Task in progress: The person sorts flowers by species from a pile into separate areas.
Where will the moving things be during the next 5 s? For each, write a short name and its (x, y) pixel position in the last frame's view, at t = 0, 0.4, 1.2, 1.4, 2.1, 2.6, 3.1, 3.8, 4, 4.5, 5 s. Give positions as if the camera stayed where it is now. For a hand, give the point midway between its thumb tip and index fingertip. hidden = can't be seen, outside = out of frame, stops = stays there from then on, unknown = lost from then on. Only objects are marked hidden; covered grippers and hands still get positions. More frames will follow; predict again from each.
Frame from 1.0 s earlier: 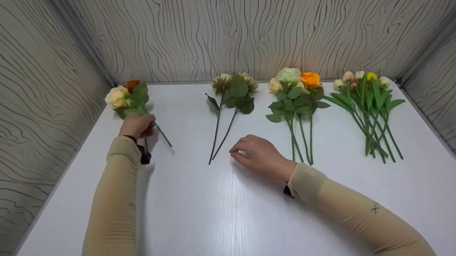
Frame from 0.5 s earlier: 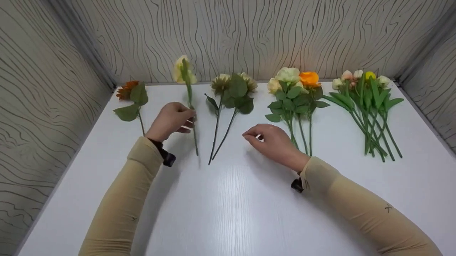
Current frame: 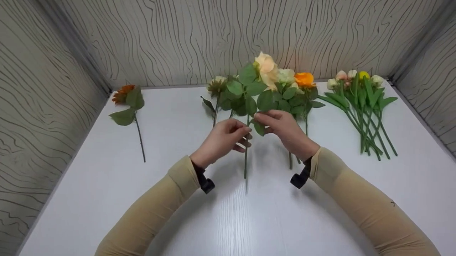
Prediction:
peach rose: (252, 103) (263, 110) (281, 103) (296, 97) (299, 106) stops
dark orange sunflower: (135, 115) (135, 115) (135, 115) (135, 115) (135, 115) (135, 115) (135, 115) (135, 115) (133, 116) (138, 115) (191, 86)
left hand: (255, 137) (265, 148) (275, 157) (284, 161) (294, 172) (282, 164) (214, 135) (144, 144) (143, 148) (151, 141) (201, 127)
right hand: (259, 124) (261, 125) (280, 118) (296, 111) (302, 117) (308, 108) (297, 106) (224, 160) (216, 168) (226, 163) (250, 135)

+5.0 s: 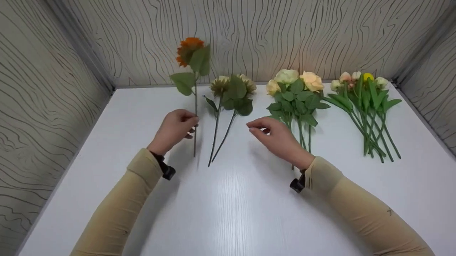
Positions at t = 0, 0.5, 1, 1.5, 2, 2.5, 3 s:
dark orange sunflower: (196, 85) (259, 105) (262, 117) (240, 106) (233, 104) (236, 111) (236, 111)
left hand: (204, 126) (256, 151) (263, 156) (243, 144) (238, 135) stops
right hand: (253, 135) (265, 117) (265, 122) (268, 123) (270, 126) (272, 126) (274, 127)

